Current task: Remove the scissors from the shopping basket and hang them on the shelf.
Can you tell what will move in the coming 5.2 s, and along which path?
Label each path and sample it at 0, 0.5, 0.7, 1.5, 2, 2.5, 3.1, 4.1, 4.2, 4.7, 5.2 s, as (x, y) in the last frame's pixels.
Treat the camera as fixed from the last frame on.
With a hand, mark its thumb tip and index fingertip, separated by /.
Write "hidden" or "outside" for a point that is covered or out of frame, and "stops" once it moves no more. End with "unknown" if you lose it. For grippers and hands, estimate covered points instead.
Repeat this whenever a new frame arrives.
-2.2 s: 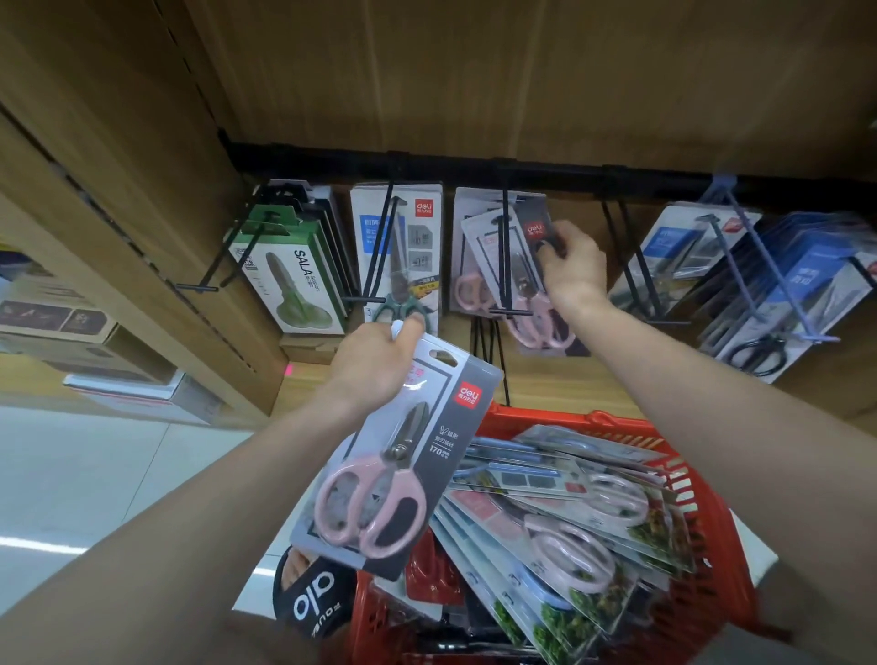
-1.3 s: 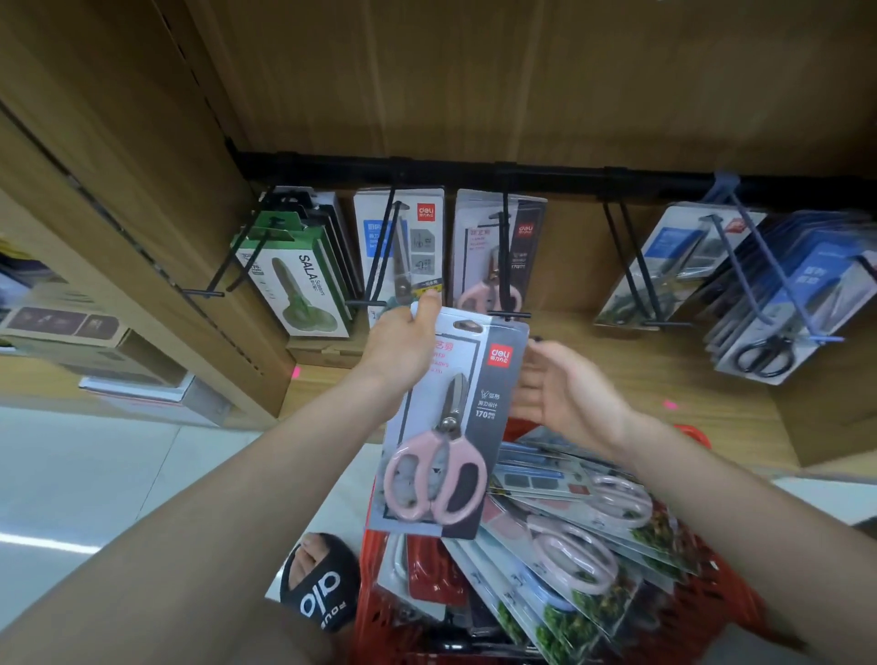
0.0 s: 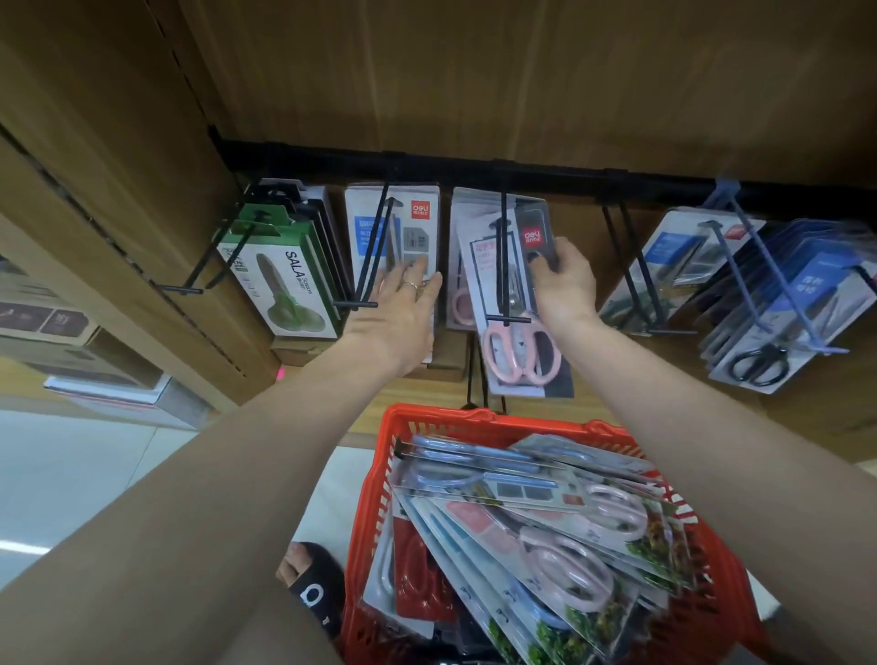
pink scissors in grey pack: (518, 304) (496, 269) stops
stack of blue scissors packs: hidden hidden hidden (520, 473) (529, 478) (534, 468) (530, 470) (517, 482) (496, 453) (442, 444) (415, 441)
left hand: (423, 318)/(433, 265) (405, 325)/(413, 278) (402, 324)/(411, 276) (490, 517)/(483, 455) (453, 476)/(473, 446) (462, 483)/(477, 440) (503, 503)/(490, 430) (537, 456)/(540, 452) (515, 436)/(511, 424) (458, 427)/(455, 415) (438, 420)/(420, 405)
right hand: (538, 254)/(529, 254) (524, 245)/(522, 243) (520, 252)/(522, 245) (558, 470)/(552, 454) (580, 487)/(569, 458) (602, 475)/(596, 435) (631, 458)/(599, 444) (597, 487)/(549, 453) (579, 479)/(567, 414) (546, 452)/(551, 469) (548, 460)/(528, 449)

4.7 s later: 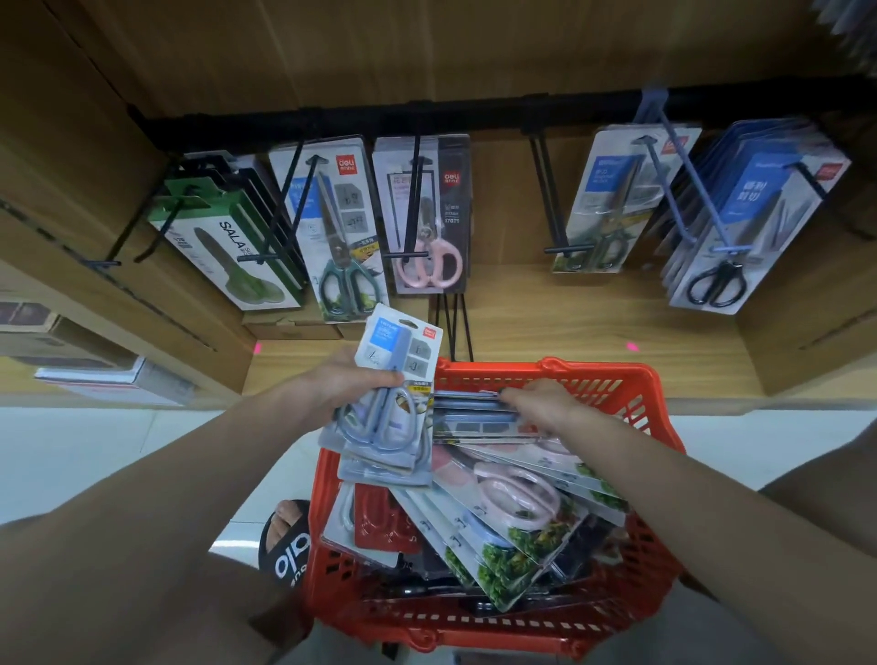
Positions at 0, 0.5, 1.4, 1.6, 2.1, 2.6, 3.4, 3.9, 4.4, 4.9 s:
stack of blue scissors packs: (389, 391) (367, 391) (417, 410) (420, 409) (456, 412) (449, 389) (479, 418) (449, 414) (444, 362) (422, 352)
blue scissors pack: hidden hidden (512, 437) (534, 454) (539, 450) (544, 439) (538, 365) (548, 353) (552, 364) (565, 347)
left hand: (405, 374)/(401, 363) (385, 369)/(372, 359) (435, 392)/(403, 384) (437, 393)/(413, 380) (465, 426)/(463, 402) (436, 410)/(450, 383) (472, 444)/(480, 412) (457, 422)/(469, 394) (448, 368)/(463, 344) (433, 357)/(441, 336)
right hand: (498, 392)/(509, 409) (503, 400)/(486, 392) (511, 475)/(531, 461) (529, 466)/(554, 420) (593, 462)/(577, 426) (597, 437)/(567, 416) (558, 385)/(544, 360) (561, 348)/(550, 351) (574, 339)/(557, 330) (595, 328)/(571, 314)

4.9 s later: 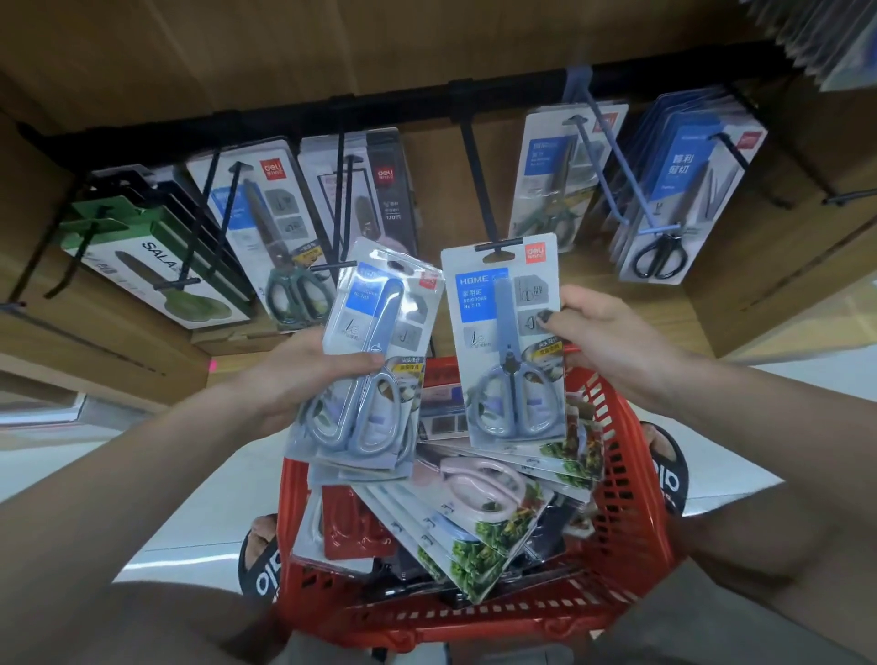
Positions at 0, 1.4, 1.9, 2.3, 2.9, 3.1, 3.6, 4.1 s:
stack of blue scissors packs: (370, 359) (397, 337) (415, 330) (424, 333) (394, 368) (387, 363) (390, 356) (398, 353)
blue scissors pack: (507, 343) (465, 205) (468, 178) (460, 166) stops
blue scissors pack: hidden hidden hidden (425, 303) (489, 322) (503, 332) (514, 340) (493, 282)
left hand: (382, 364)/(389, 340) (414, 335)/(415, 320) (431, 314)/(428, 310) (435, 296)/(432, 309) (389, 286)/(390, 341) (379, 287)/(368, 332) (377, 281)/(346, 321) (385, 279)/(365, 325)
right hand: (538, 318)/(515, 306) (497, 184)/(489, 187) (493, 210)/(510, 207) (448, 286)/(457, 286) (514, 322)/(495, 306) (525, 337)/(505, 320) (534, 342)/(511, 321) (512, 282)/(501, 265)

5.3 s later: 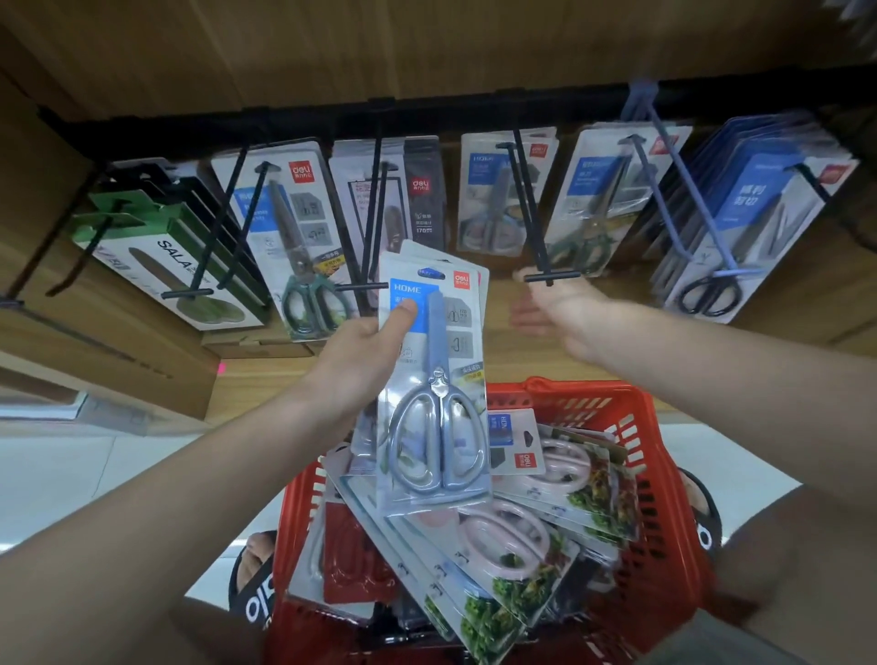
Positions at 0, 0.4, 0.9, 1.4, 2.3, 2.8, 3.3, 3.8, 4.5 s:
stack of blue scissors packs: (430, 377) (443, 365) (421, 354) (431, 346) (436, 343) (454, 332) (521, 371) (549, 382) (522, 321)
blue scissors pack: hidden (447, 382) (482, 381) (539, 380) (506, 226) (511, 192) (511, 192) (511, 192) hidden
left hand: (412, 293)/(407, 329) (423, 298)/(412, 325) (441, 307)/(467, 344) (424, 340)/(443, 330) (421, 358)/(440, 346) (442, 350)/(460, 339) (492, 385)/(488, 369) (446, 300)/(455, 226) (433, 272)/(447, 184)
right hand: (518, 276)/(519, 282) (464, 359)/(480, 351) (502, 378)/(485, 364) (558, 387)/(535, 354) (520, 234)/(516, 221) (514, 253)/(496, 270) (539, 367)/(514, 335) (568, 396)/(548, 356) (541, 336)/(528, 307)

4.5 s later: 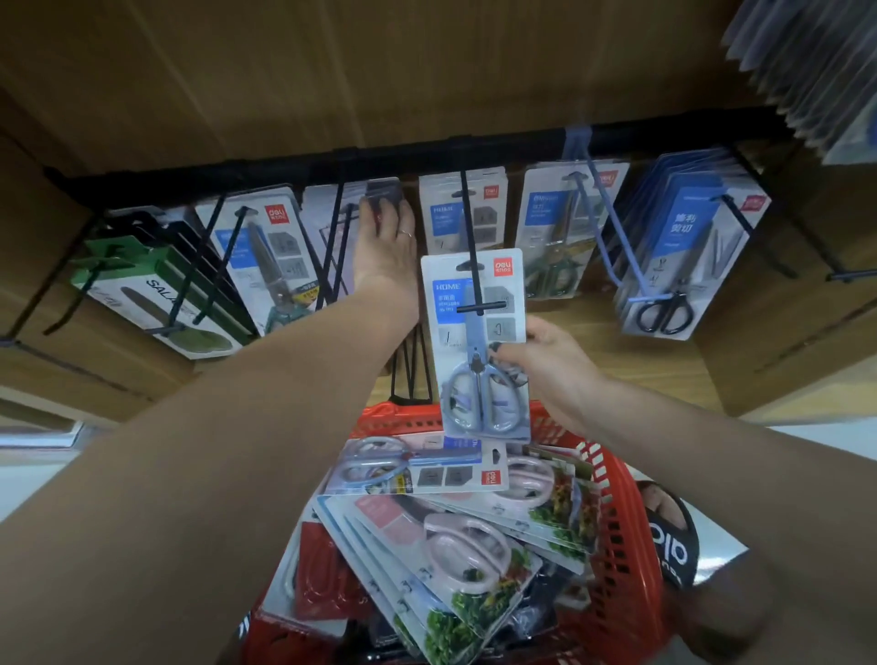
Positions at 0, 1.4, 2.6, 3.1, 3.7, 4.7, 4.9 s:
stack of blue scissors packs: (476, 346) (461, 242) stops
blue scissors pack: hidden hidden (450, 471) (436, 469) (426, 432) (462, 417) (462, 434)
blue scissors pack: (418, 466) (418, 466) (432, 472) (415, 466) (392, 455) (380, 460) (365, 472)
left hand: (401, 300)/(411, 220) (418, 477)/(413, 433) (382, 469)/(382, 437) (374, 473)/(369, 431) (391, 439)/(387, 426) (431, 442)/(404, 394) (403, 398)/(393, 392)
right hand: (495, 359)/(484, 331) (489, 426)/(486, 413) (509, 478)/(515, 437) (458, 483)/(471, 480) (437, 407)/(455, 414) (431, 405)/(417, 397) (427, 415)/(408, 404)

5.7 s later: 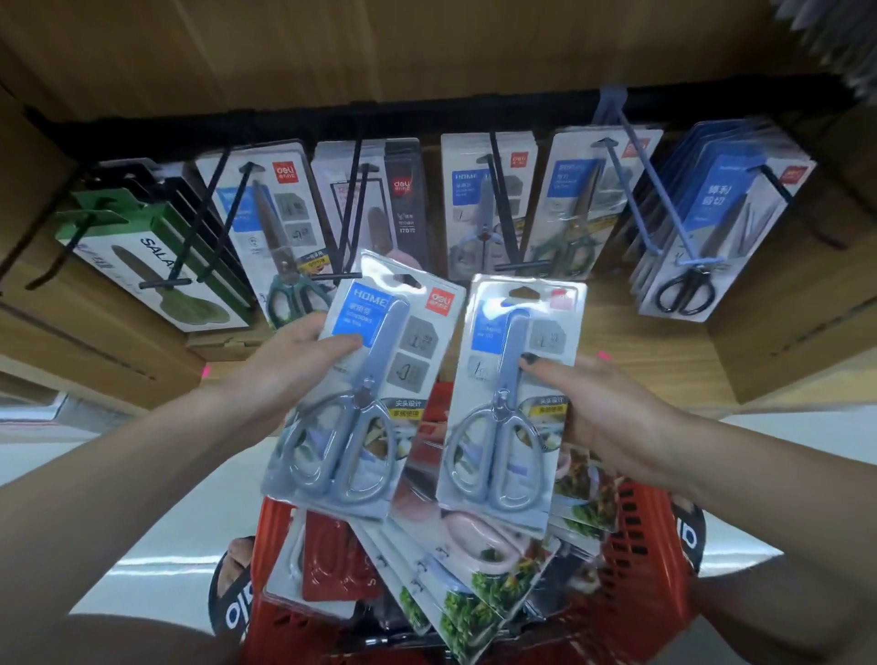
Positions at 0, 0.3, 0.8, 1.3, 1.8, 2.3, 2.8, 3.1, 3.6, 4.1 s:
blue scissors pack: (511, 400) (519, 387) (506, 346) (484, 236) (487, 197) (487, 197) (487, 197) (487, 197) hidden hidden
blue scissors pack: (367, 387) (362, 386) (358, 386) (363, 386) (405, 377) (455, 368) (499, 387) (504, 360) (488, 257) (492, 226)
left hand: (359, 338)/(371, 337) (357, 330)/(366, 335) (359, 328)/(362, 326) (358, 327)/(363, 335) (391, 326)/(402, 325) (433, 325)/(449, 323) (471, 341)/(484, 343) (455, 323)/(461, 335) (463, 176)/(432, 148) (456, 175)/(440, 142)
right hand: (518, 360)/(497, 358) (526, 358)/(508, 355) (516, 310)/(500, 314) (485, 214)/(483, 234) (494, 255)/(490, 263) (486, 346)/(474, 336) (526, 381)/(512, 357) (529, 350)/(515, 326) (508, 250)/(504, 233) (498, 229)/(503, 220)

